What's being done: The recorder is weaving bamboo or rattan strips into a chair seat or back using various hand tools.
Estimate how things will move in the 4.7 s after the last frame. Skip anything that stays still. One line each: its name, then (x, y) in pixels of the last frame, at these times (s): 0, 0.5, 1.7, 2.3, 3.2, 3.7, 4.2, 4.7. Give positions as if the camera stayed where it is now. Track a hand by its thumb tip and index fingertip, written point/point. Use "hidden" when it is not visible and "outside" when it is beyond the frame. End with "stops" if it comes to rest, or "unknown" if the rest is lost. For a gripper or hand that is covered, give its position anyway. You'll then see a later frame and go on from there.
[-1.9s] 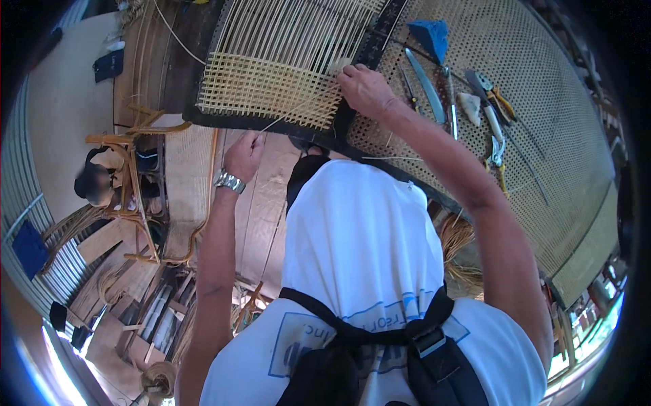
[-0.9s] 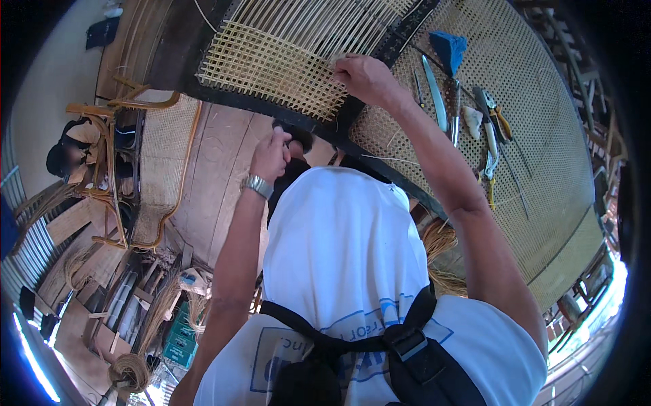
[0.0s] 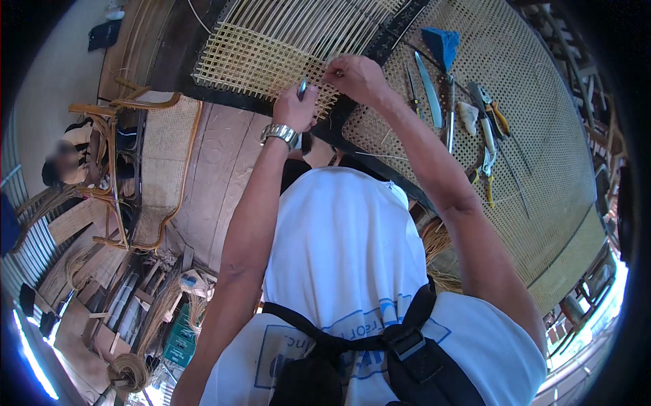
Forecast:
short rattan weaving strip: (325, 75) (325, 74) (263, 113) (314, 81) (306, 83) (257, 121) (307, 75) (304, 76)
left hand: (311, 91)/(313, 101) (311, 93)/(315, 106) (226, 162)/(225, 169) (306, 97)/(308, 103) (305, 85)/(297, 93) (236, 136)/(230, 144) (295, 105)/(295, 108) (296, 98)/(292, 107)
right hand: (325, 81)/(329, 75) (330, 75)/(331, 70) (295, 99)/(287, 91) (321, 77)/(324, 72) (316, 87)/(316, 79) (278, 107)/(272, 95) (315, 75)/(316, 71) (315, 76)/(317, 72)

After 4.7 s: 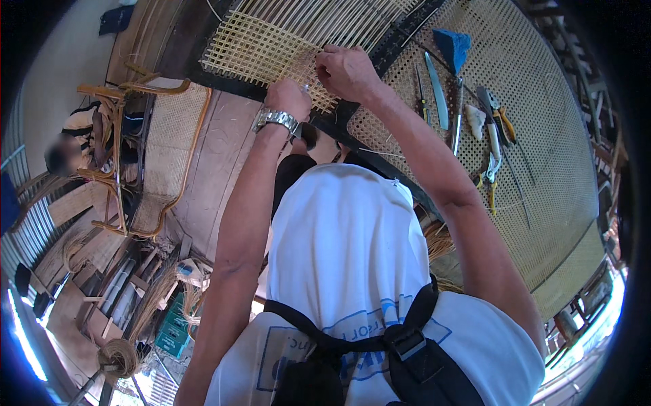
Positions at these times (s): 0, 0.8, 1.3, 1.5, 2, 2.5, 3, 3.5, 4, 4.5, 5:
short rattan weaving strip: (313, 69) (306, 80) (263, 101) (256, 110) (274, 87) (303, 72) (306, 72) (303, 79) (299, 82) (262, 106) (295, 89)
small metal weaving tool: (306, 89) (303, 88) hidden hidden hidden (296, 94) (299, 89) (298, 91) (296, 91) (293, 96) (290, 101)
left hand: (304, 91)/(300, 99) (301, 90)/(298, 96) (237, 119)/(230, 124) (240, 121)/(234, 127) (259, 96)/(250, 109) (295, 99)/(292, 101) (300, 90)/(295, 94) (298, 95)/(298, 94) (295, 93)/(290, 91) (214, 135)/(207, 140) (298, 101)/(283, 92)
right hand: (324, 70)/(326, 66) (315, 78)/(316, 73) (320, 85)/(314, 73) (275, 96)/(272, 83) (286, 79)/(285, 77) (311, 72)/(313, 67) (314, 72)/(316, 66) (310, 81)/(313, 77) (309, 80)/(314, 75) (312, 85)/(310, 76) (312, 87)/(305, 80)

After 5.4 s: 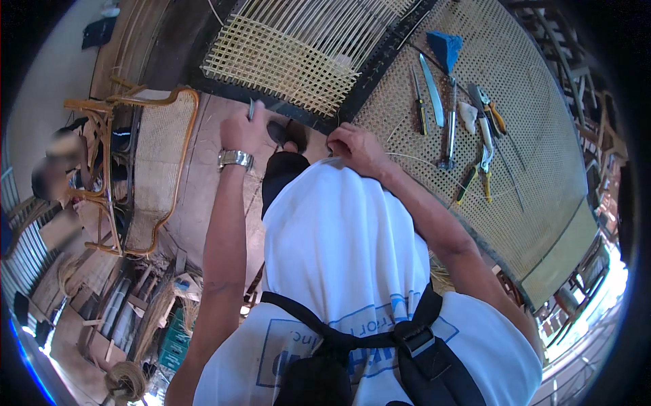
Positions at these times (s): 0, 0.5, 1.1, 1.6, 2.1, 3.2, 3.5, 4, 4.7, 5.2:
short rattan weaving strip: (277, 105) (294, 92) (299, 89) (263, 112) (305, 79) (294, 84) (292, 90) (266, 103) (279, 98) (278, 98)
small metal weaving tool: (251, 109) (268, 100) (287, 92) (251, 116) (279, 107) (289, 95) (283, 97) (272, 101) (256, 108) (249, 107)
left hand: (257, 100)/(249, 110) (278, 103)/(275, 100) (293, 92)/(284, 89) (253, 118)/(243, 120) (278, 113)/(274, 113) (289, 98)/(282, 100) (290, 91)/(285, 96) (208, 140)/(200, 147) (268, 101)/(256, 112) (260, 102)/(248, 112)
right hand: (336, 147)/(334, 142) (349, 141)/(352, 135) (302, 148)/(309, 144) (274, 120)/(264, 108) (312, 81)/(310, 78) (299, 85)/(302, 80) (299, 90)/(303, 84) (307, 94)/(302, 84) (323, 109)/(323, 97) (302, 113)/(301, 91)

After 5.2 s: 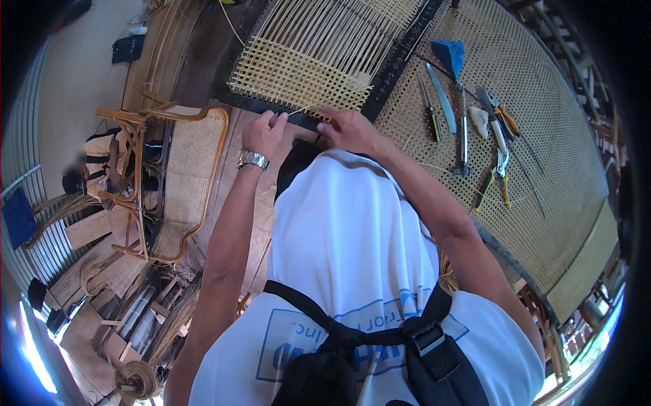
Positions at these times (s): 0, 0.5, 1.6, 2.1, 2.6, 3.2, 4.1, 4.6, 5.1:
short rattan weaving strip: (299, 111) (291, 91) (312, 97) (311, 96) (306, 104) (281, 118) (298, 109) (308, 105) (290, 111)
small metal weaving tool: (273, 120) hidden (305, 112) (306, 112) (304, 113) (299, 111) (291, 109) (292, 110) (268, 116)
yellow-handled snips: (501, 167) (501, 167) (501, 167) (501, 167) (501, 167) (501, 167) (501, 167) (502, 170) (539, 164)
long rattan strip: (439, 168) (439, 168) (439, 168) (439, 168) (439, 168) (439, 168) (439, 168) (439, 168) (417, 172)
left hand: (283, 115)/(273, 124) (268, 131)/(263, 130) (306, 115)/(302, 119) (308, 118)/(301, 120) (305, 118)/(298, 120) (261, 129)/(251, 141) (304, 108)/(287, 116) (298, 109)/(287, 114) (277, 116)/(264, 119)
right hand: (321, 124)/(321, 104) (299, 101)/(300, 99) (319, 96)/(319, 95) (322, 95)/(321, 94) (316, 102)/(316, 99) (318, 112)/(315, 101) (488, 143)/(500, 138) (492, 187)/(509, 174) (544, 175)/(544, 164)

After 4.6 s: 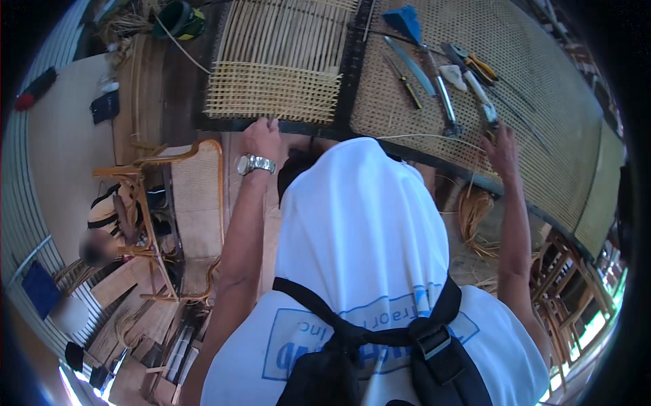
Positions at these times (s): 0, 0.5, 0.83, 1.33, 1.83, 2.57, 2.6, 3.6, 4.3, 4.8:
short rattan weaving strip: (283, 114) (268, 125) (273, 122) (267, 128) (260, 134) (266, 127) (265, 127) (276, 118) (273, 118) hidden
small metal weaving tool: (270, 123) (249, 136) (247, 144) hidden hidden (248, 134) (247, 134) (271, 130) hidden hidden
yellow-handled snips: (490, 118) (523, 100) (386, 64) (421, 41) (418, 116) (287, 147) (287, 147) (432, 82) stops
long rattan strip: (432, 136) (405, 145) (388, 151) (333, 73) (336, 61) (315, 55) stops
left hand: (275, 120)/(267, 128) (257, 133)/(246, 140) (263, 128)/(258, 132) (308, 127)/(311, 130) (257, 29)/(244, 12) (255, 133)/(250, 137) (255, 132)/(250, 137) (273, 125)/(269, 121) (262, 172)/(259, 170) (253, 194)/(249, 194)
right hand: (486, 137)/(498, 119) (532, 109)/(527, 97) (379, 66)/(380, 56) (450, 47)/(429, 28) (420, 125)/(407, 108) (282, 156)/(281, 158) (281, 155)/(281, 157) (287, 120)/(281, 109) (280, 120)/(279, 116) (278, 121)/(280, 113)

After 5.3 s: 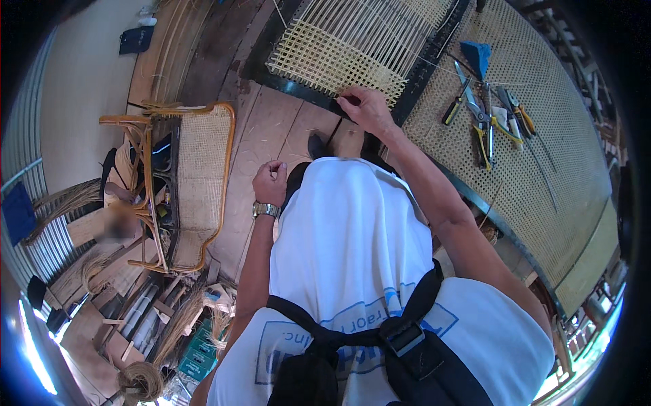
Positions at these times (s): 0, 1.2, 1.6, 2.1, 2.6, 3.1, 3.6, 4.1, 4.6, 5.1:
small metal weaving tool: hidden (303, 107) (296, 138) (295, 97) (160, 132) (113, 178) (225, 153) (180, 145) (188, 131) (210, 140)
long rattan strip: (417, 55) (417, 55) (455, 55) (347, 107) (220, 146) (191, 159) (183, 200) (211, 184) (235, 175) (174, 166)
left hand: (283, 165)/(279, 164) (333, 97)/(302, 95) (316, 133)/(311, 131) (329, 95)/(328, 91) (172, 112)/(175, 114) (105, 178)/(108, 176) (240, 151)/(252, 152) (192, 132)/(197, 133) (202, 121)/(207, 124) (225, 130)/(232, 133)
right hand: (341, 104)/(343, 98) (450, 91)/(456, 87) (435, 64)/(437, 62) (348, 111)/(347, 124) (345, 138)/(345, 140) (334, 134)/(331, 136) (249, 151)/(250, 145) (349, 166)/(354, 164) (426, 203)/(431, 203) (251, 151)/(262, 151)

